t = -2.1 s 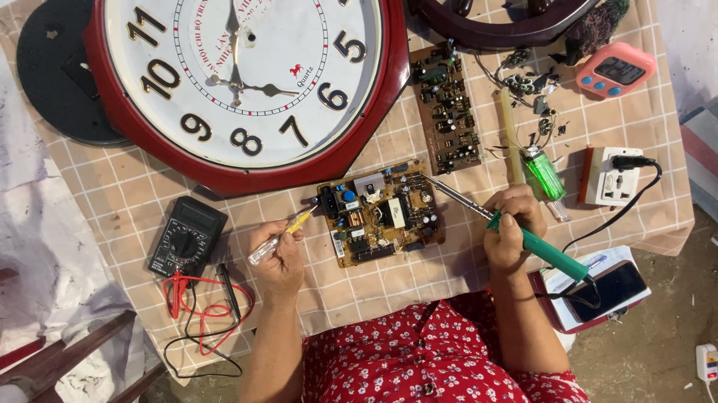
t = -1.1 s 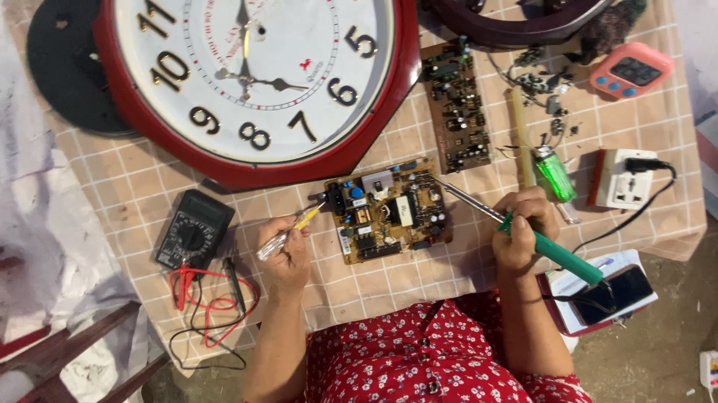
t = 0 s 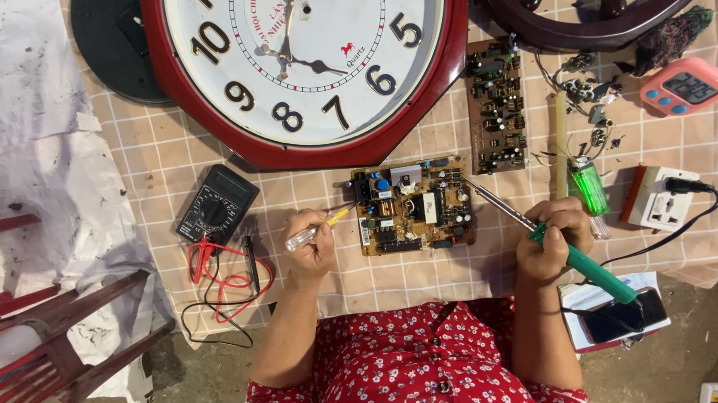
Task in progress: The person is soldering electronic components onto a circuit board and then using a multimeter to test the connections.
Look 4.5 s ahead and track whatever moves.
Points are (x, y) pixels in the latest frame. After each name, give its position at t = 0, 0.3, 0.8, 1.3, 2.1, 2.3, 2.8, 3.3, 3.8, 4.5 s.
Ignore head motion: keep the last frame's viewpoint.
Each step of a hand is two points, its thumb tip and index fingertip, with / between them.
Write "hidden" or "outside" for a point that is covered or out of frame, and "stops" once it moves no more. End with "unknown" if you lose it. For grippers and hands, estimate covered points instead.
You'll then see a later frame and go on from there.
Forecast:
green-handled soldering iron: (549, 240) (552, 244) (550, 242) (543, 241) (555, 239) (554, 238) (553, 239) (555, 250) (563, 253) (560, 253)
right hand: (555, 228)/(547, 229) (559, 236)/(553, 238) (559, 234)/(552, 236) (548, 231)/(540, 235) (565, 227)/(556, 231) (565, 227)/(556, 230) (565, 227)/(555, 229) (562, 238)/(552, 241) (570, 242)/(560, 242) (569, 239)/(560, 242)

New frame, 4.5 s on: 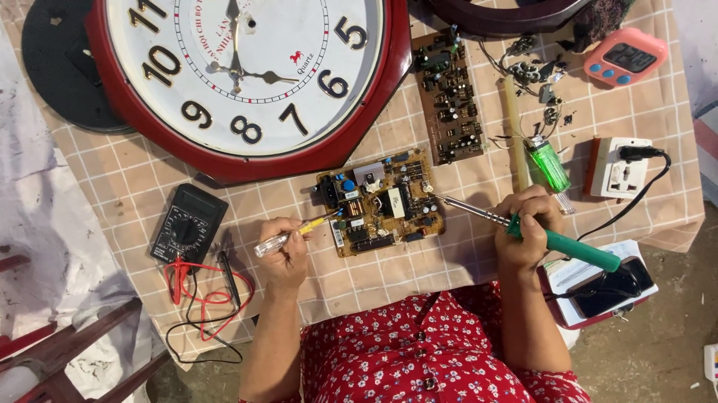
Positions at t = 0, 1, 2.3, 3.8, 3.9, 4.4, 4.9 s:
green-handled soldering iron: (525, 231) (525, 236) (530, 241) (527, 241) (527, 240) (522, 248) (525, 246)
left hand: (296, 230)/(294, 228) (294, 231)/(293, 229) (299, 244)/(299, 241) (303, 237)/(302, 234) (304, 237)/(303, 235) (312, 242)/(307, 238) (311, 240)/(307, 236)
right hand: (531, 217)/(524, 220) (532, 226)/(526, 231) (536, 231)/(531, 231) (534, 228)/(529, 230) (534, 227)/(529, 231) (527, 235)/(523, 242) (531, 237)/(525, 239)

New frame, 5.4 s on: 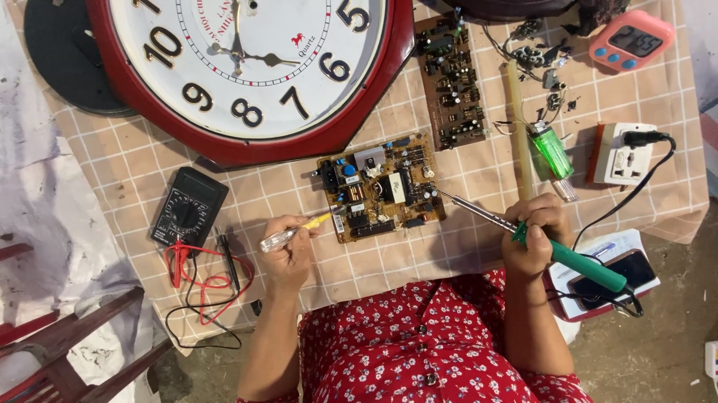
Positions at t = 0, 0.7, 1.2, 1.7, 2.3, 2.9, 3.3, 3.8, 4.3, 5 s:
yellow and clear tester screwdriver: (300, 228) (305, 230) (308, 230) (319, 232) (309, 234) (313, 234) (315, 234) (307, 244) stops
left hand: (304, 227)/(302, 224) (309, 227)/(308, 223) (311, 227)/(307, 222) (329, 235)/(322, 229) (314, 233)/(309, 231) (320, 235)/(314, 233) (323, 233)/(315, 232) (312, 243)/(307, 242) stops

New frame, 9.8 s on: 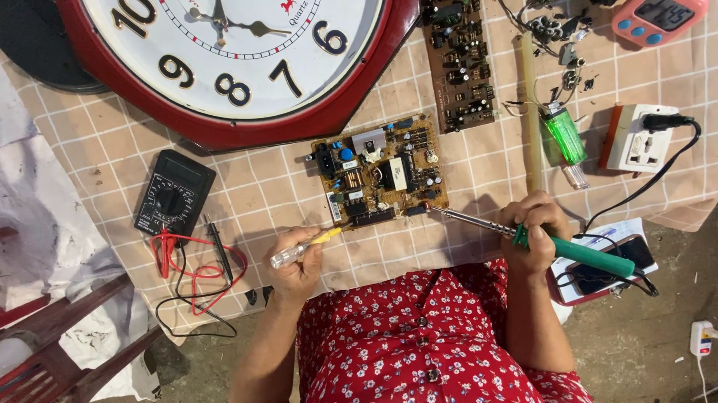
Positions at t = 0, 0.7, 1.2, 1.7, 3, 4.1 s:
green-handled soldering iron: (532, 238) (522, 245) (523, 241) (530, 246) (492, 241) (495, 242)
yellow and clear tester screwdriver: (309, 244) (306, 250) (308, 248) (309, 250) (306, 235) (285, 240)
left hand: (318, 241)/(314, 235) (318, 245)/(313, 241) (320, 246)/(314, 238) (324, 248)/(319, 242) (320, 235)/(314, 228) (292, 244)/(284, 238)
right hand: (537, 228)/(529, 231) (527, 239)/(521, 240) (524, 233)/(520, 238) (536, 237)/(530, 241) (492, 235)/(490, 236) (493, 234)/(492, 236)

